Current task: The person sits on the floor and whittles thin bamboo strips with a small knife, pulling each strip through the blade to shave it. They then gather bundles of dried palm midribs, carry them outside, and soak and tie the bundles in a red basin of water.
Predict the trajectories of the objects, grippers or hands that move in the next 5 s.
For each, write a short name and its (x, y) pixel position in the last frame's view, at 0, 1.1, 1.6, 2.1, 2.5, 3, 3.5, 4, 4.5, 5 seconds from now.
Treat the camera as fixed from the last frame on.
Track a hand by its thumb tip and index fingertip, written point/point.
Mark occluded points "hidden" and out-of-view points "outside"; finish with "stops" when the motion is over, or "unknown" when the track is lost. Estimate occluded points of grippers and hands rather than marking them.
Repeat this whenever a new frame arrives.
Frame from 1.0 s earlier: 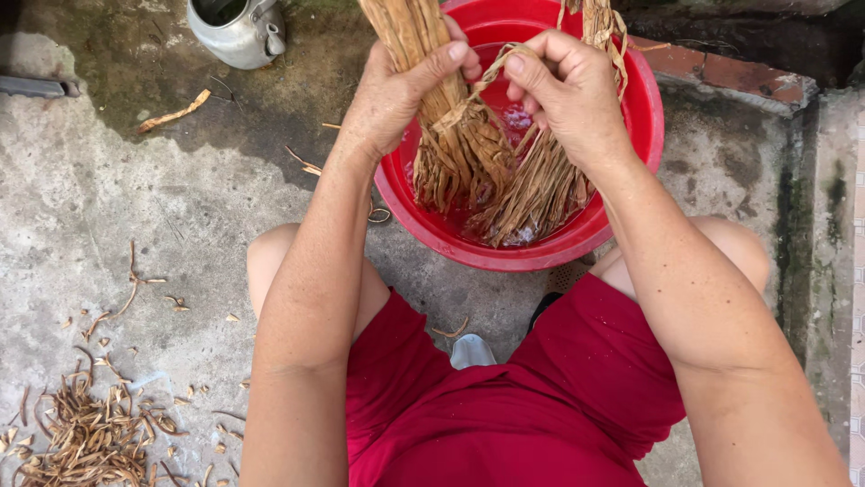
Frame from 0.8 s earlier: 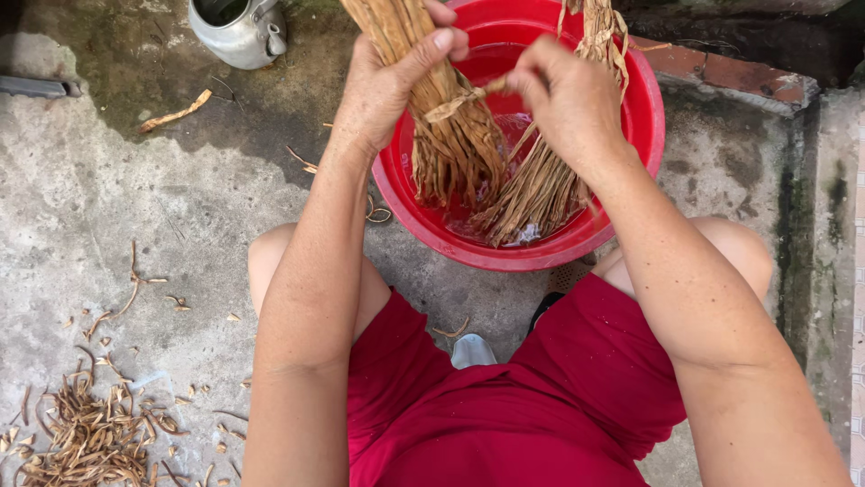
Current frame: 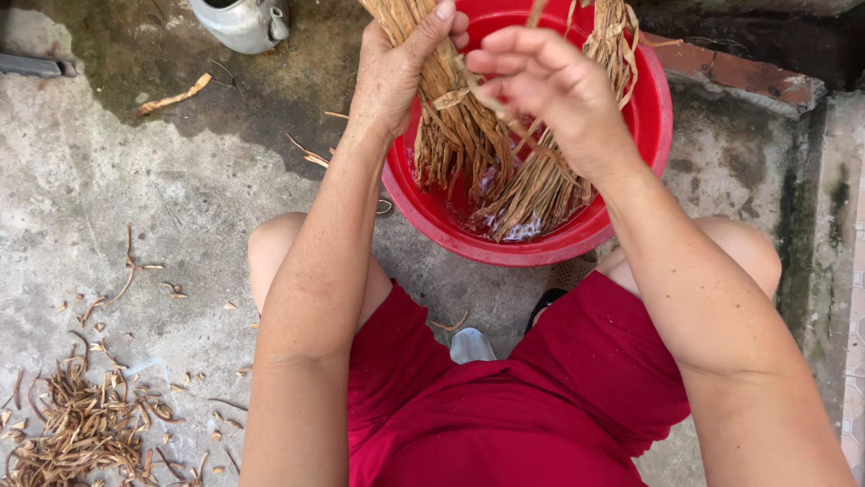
slim bundle of dried palm strips: (435, 68) hidden hidden hidden (283, 232) (297, 185) stops
thick bundle of dried palm strips: (557, 165) (557, 165) (557, 165) (557, 165) (557, 165) (557, 165) (557, 165) (557, 165) (603, 64) (557, 16)
twisted palm tie strip: (487, 103) (428, 133) (623, 79) (592, 90) (560, 94) (492, 52) (455, 92) (394, 268) (396, 243) (396, 243)
right hand: (503, 89)/(492, 48) (516, 202)/(520, 201) (670, 104)/(681, 109) (649, 113)/(656, 116) (618, 119)/(623, 119) (544, 91)/(538, 85) (519, 121)/(512, 118) (570, 59)/(578, 32) (582, 36)/(612, 16) (565, 30)/outside

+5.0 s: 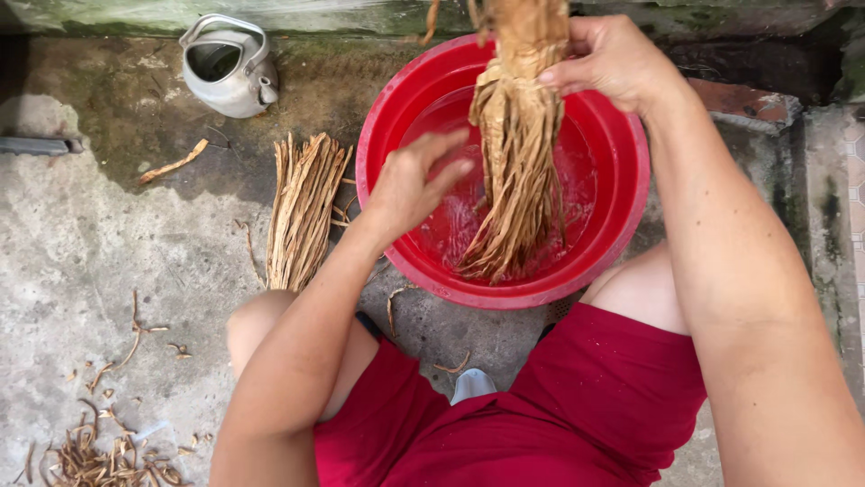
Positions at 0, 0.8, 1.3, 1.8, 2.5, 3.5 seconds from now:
thick bundle of dried palm strips: (522, 108) (420, 174) (416, 179) (410, 171) (392, 177) (398, 188)
long knotted palm tie strip: (514, 78) (504, 78) (488, 125) (490, 120) (457, 154) (472, 126)
left hand: (467, 169)/(461, 128) (393, 81)/(444, 65) (379, 86)/(439, 63) (382, 73)/(443, 64) (370, 70)/(424, 60) (448, 89)/(408, 39)
right hand: (542, 80)/(531, 41) (479, 146)/(471, 121) (492, 138)/(505, 122) (499, 125)/(509, 103) (480, 151)/(482, 143) (490, 107)/(503, 97)

